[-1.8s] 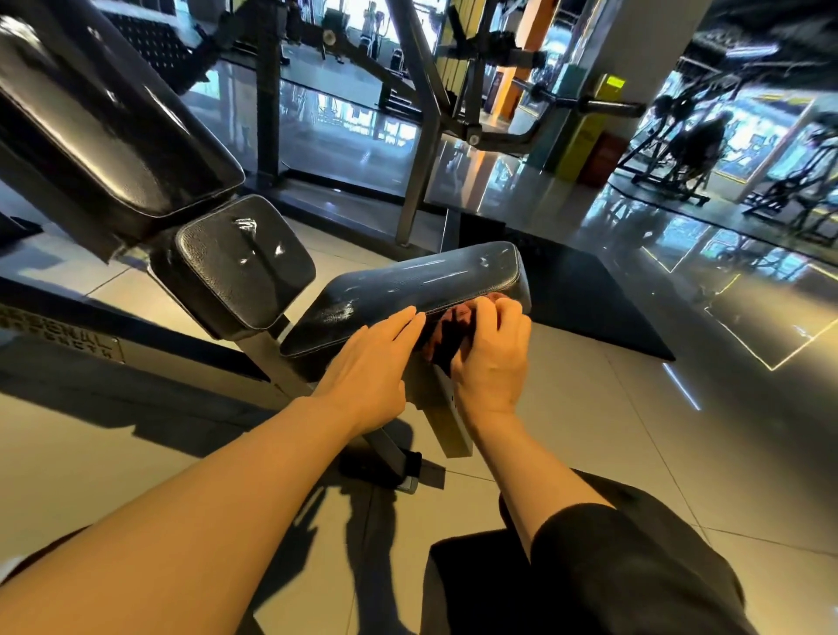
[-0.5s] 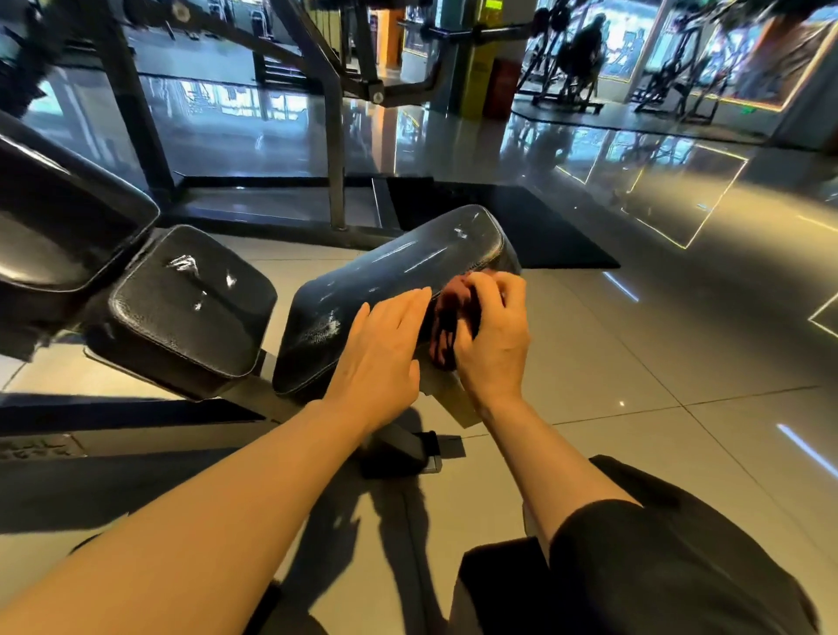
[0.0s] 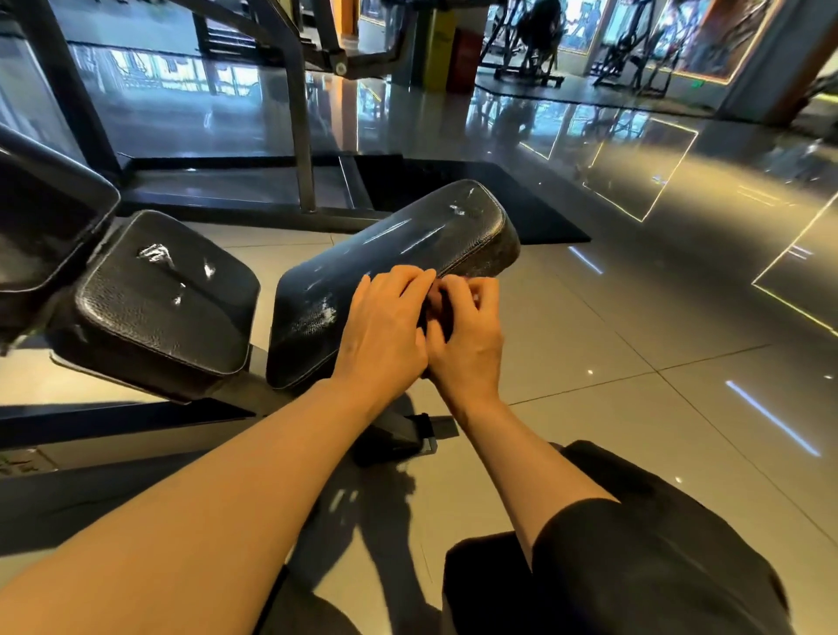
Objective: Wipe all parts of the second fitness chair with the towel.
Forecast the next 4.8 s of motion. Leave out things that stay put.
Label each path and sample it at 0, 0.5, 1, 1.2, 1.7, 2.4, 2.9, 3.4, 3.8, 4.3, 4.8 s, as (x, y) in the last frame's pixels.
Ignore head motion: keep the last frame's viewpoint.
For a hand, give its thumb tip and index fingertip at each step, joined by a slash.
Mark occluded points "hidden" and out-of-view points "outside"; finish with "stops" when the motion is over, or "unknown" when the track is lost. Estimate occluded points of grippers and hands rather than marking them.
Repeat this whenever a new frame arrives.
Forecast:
dark red towel: (437, 306) (460, 305) (452, 325) (507, 262) (508, 260) (432, 318) (437, 315) (427, 334) (395, 344) (385, 350) (359, 365)
left hand: (418, 326)/(431, 274) (411, 331)/(429, 268) (414, 336)/(428, 268) (418, 336)/(429, 265) (412, 335)/(428, 266) (413, 333)/(428, 268) (413, 333)/(428, 268) (382, 345)/(397, 279) (357, 377)/(374, 300) (363, 374)/(385, 310) (325, 402)/(344, 329)
right hand: (436, 307)/(437, 285) (483, 280)/(479, 264) (475, 288)/(470, 272) (510, 240)/(523, 228) (495, 260)/(521, 237) (436, 315)/(430, 294) (444, 313)/(436, 292) (432, 327)/(424, 302) (403, 346)/(390, 319) (388, 355)/(377, 332) (365, 359)/(355, 337)

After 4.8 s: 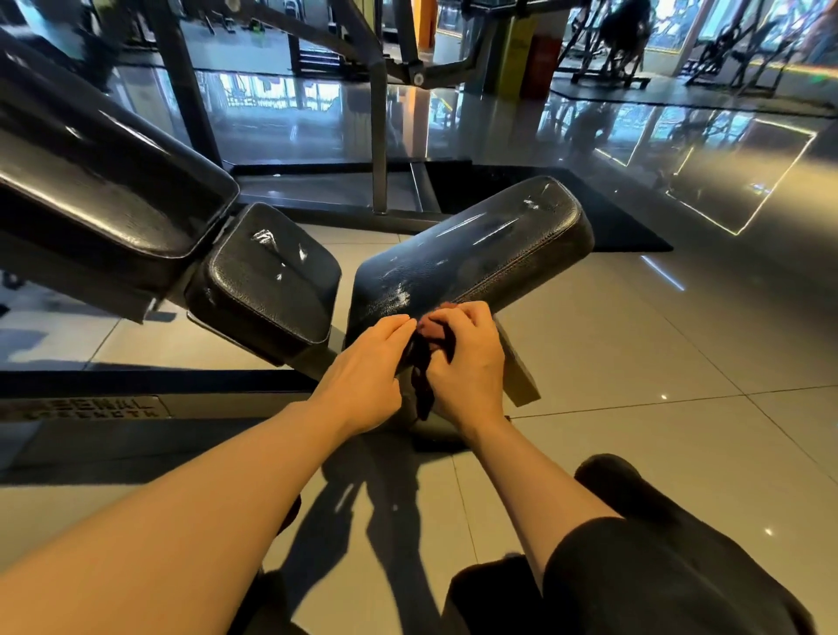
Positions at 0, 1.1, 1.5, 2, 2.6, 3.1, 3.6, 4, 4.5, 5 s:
dark red towel: (429, 343) (405, 362) (409, 373) (398, 387) (455, 343) (418, 332) (451, 326) (401, 352) (382, 368) (364, 391)
left hand: (397, 374)/(418, 310) (355, 413)/(378, 340) (347, 409)/(377, 335) (333, 408)/(375, 341) (326, 405)/(376, 343) (340, 370)/(388, 322) (356, 375)/(396, 327) (338, 385)/(390, 332) (324, 383)/(374, 336) (311, 390)/(366, 341)
right hand: (435, 338)/(428, 317) (406, 368)/(406, 343) (408, 379)/(405, 359) (410, 372)/(410, 353) (438, 352)/(461, 329) (412, 335)/(418, 316) (447, 323)/(457, 308) (397, 357)/(400, 339) (377, 371)/(383, 348) (362, 398)/(365, 376)

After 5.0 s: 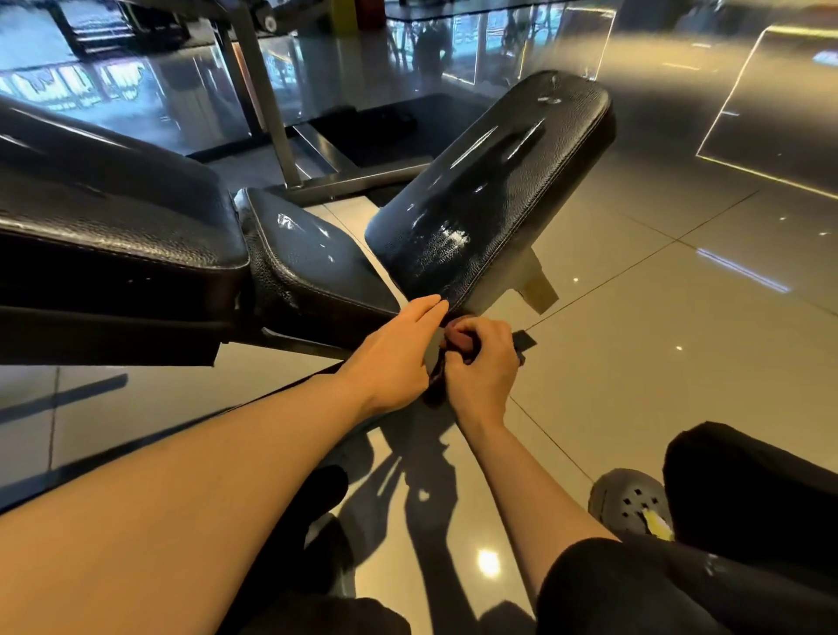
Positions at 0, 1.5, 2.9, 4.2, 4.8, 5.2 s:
dark red towel: (460, 343) (501, 288) (513, 283) (421, 343) (352, 330) (331, 324)
left hand: (414, 362)/(446, 292) (437, 326)/(464, 268) (469, 307)/(500, 248) (316, 381)/(336, 322) (266, 413)/(287, 319) (253, 389)/(261, 313)
right hand: (458, 351)/(455, 327) (517, 273)/(522, 258) (508, 290)/(518, 261) (410, 360)/(415, 329) (356, 350)/(342, 329) (335, 349)/(323, 315)

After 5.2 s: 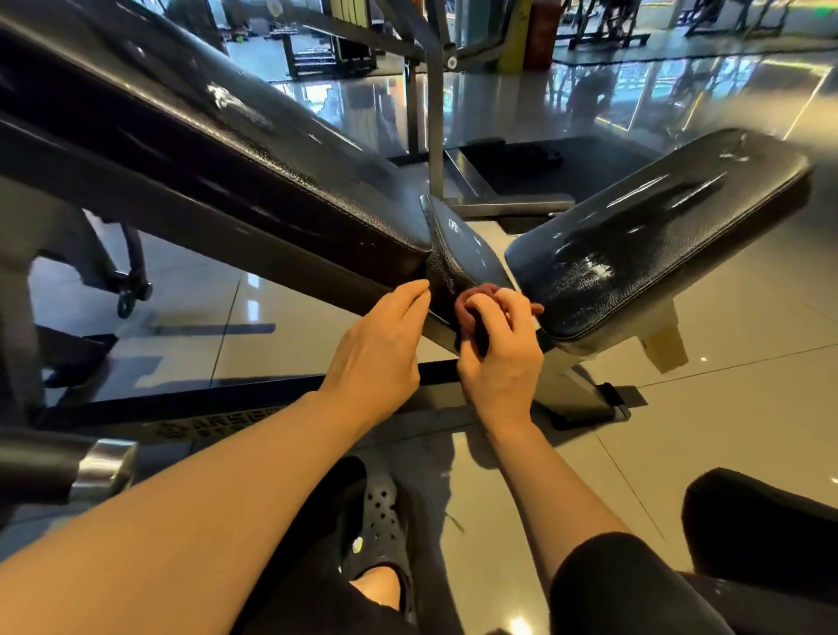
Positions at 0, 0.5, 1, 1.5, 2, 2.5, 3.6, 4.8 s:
dark red towel: (474, 314) (471, 335) (446, 297) (451, 316) (448, 329) (471, 292) (501, 347) (528, 378)
left hand: (403, 348)/(425, 290) (403, 348)/(423, 279) (407, 345)/(426, 276) (411, 351)/(424, 278) (445, 320)/(438, 298) (461, 295)/(459, 273) (471, 340)/(472, 325) (498, 375)/(505, 362)
right hand: (471, 335)/(470, 305) (461, 342)/(462, 320) (440, 297)/(447, 285) (450, 304)/(462, 300) (464, 311)/(445, 295) (478, 305)/(475, 280) (529, 320)/(506, 294) (539, 333)/(515, 305)

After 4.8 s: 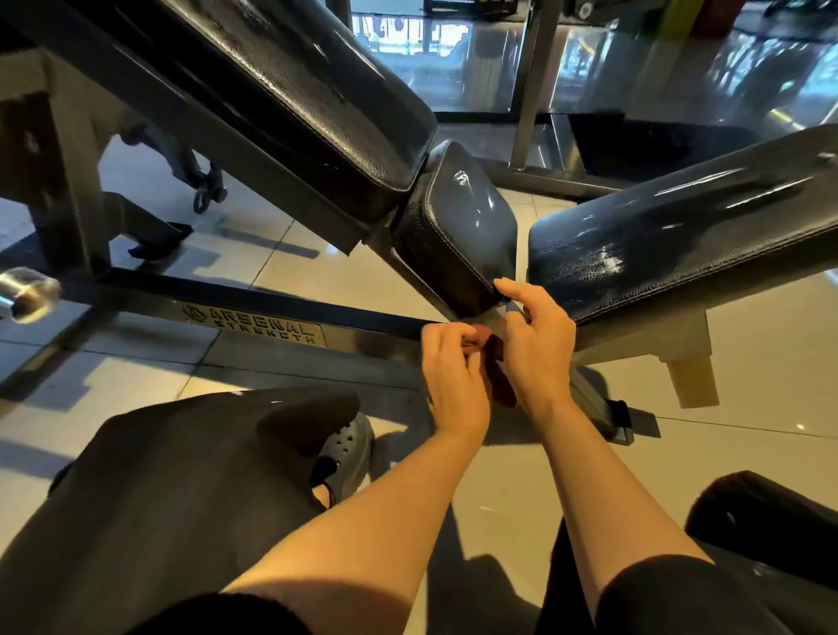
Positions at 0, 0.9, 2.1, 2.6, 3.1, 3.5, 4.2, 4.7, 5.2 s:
dark red towel: (487, 356) (572, 355) (343, 246) (280, 161) (344, 192) (291, 162) (177, 89) (201, 99) (179, 96)
left hand: (457, 344)/(467, 333) (544, 330)/(571, 333) (347, 211)/(330, 168) (281, 159)/(260, 130) (336, 190)/(327, 169) (268, 148)/(249, 135) (172, 76)/(137, 52) (212, 100)/(181, 74) (162, 94)/(138, 51)
right hand: (514, 315)/(497, 279) (562, 360)/(579, 322) (346, 230)/(346, 186) (389, 175)/(377, 141) (365, 145)/(342, 187) (353, 131)/(339, 166) (259, 64)/(255, 71) (242, 76)/(259, 75) (237, 82)/(263, 73)

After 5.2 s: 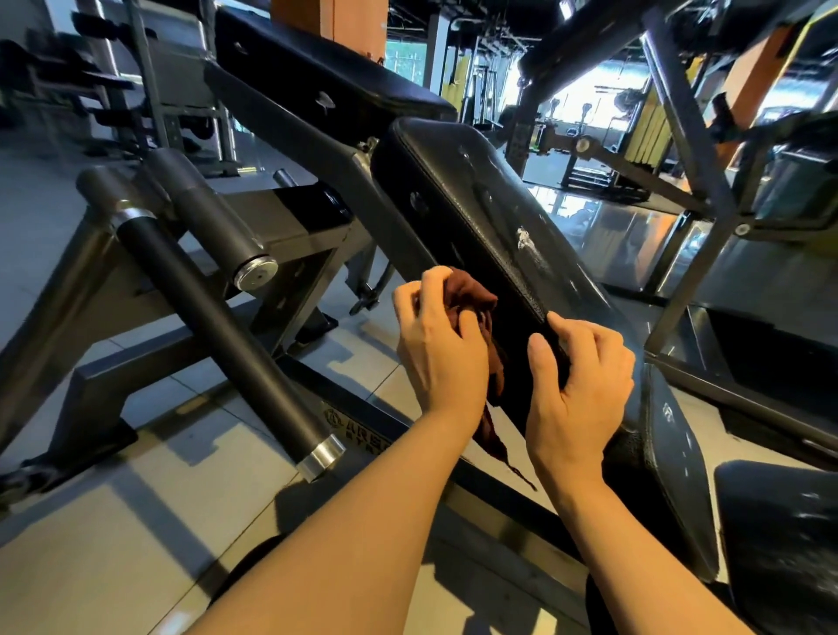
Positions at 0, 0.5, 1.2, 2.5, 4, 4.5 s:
dark red towel: (474, 314) (478, 322) (509, 352) (457, 287) (410, 255) (408, 190)
left hand: (460, 308)/(461, 281) (493, 323)/(488, 306) (522, 357)/(522, 332) (468, 289)/(464, 263) (417, 258)/(419, 238) (413, 191)/(411, 173)
right hand: (544, 333)/(547, 314) (543, 334)/(547, 314) (565, 356)/(557, 319) (491, 249)/(497, 204) (470, 196)/(464, 172) (460, 199)/(463, 174)

